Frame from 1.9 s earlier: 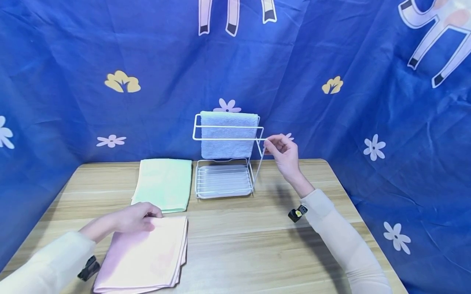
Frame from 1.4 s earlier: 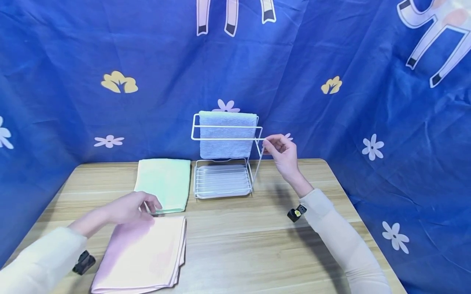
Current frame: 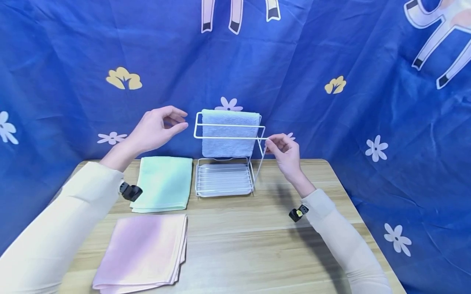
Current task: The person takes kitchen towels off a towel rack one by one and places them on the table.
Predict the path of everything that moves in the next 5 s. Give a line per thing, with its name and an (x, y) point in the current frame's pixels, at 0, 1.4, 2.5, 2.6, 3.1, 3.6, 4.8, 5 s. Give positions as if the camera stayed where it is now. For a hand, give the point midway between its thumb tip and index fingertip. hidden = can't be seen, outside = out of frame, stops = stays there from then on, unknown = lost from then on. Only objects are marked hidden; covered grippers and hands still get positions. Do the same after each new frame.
light blue towel: (230, 133) (230, 133) (230, 135) (229, 135) (229, 134) (229, 133) (227, 124) (226, 120)
left hand: (174, 121) (211, 113) (214, 115) (214, 115) (214, 114) (215, 113) (211, 102) (207, 99)

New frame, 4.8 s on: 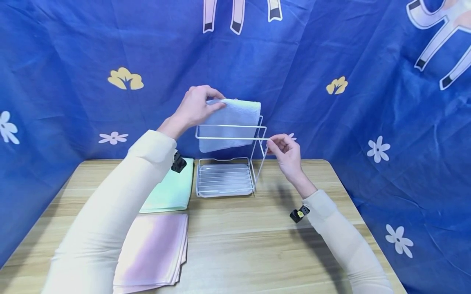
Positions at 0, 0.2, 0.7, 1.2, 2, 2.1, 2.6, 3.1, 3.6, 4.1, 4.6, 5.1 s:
light blue towel: (229, 124) (228, 121) (226, 116) (225, 111) (219, 103) (218, 102) (209, 96) (195, 95) (181, 95) (162, 107) (146, 121) (151, 143)
left hand: (212, 102) (209, 100) (205, 94) (201, 88) (189, 82) (187, 80) (175, 75) (161, 72) (143, 70) (122, 79) (111, 94) (119, 115)

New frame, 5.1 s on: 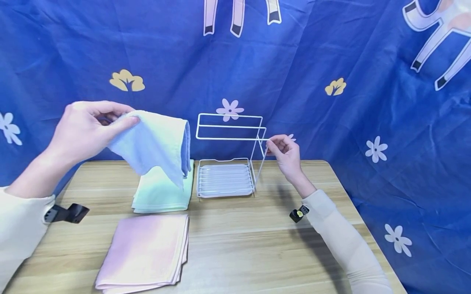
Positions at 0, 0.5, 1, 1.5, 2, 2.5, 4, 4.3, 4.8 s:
light blue towel: (154, 145) (168, 166) (182, 183) (199, 196) (214, 206) (228, 218) (242, 249) (240, 251) (232, 242)
left hand: (121, 117) (140, 141) (158, 161) (176, 175) (193, 185) (207, 199) (224, 231) (223, 230) (218, 215)

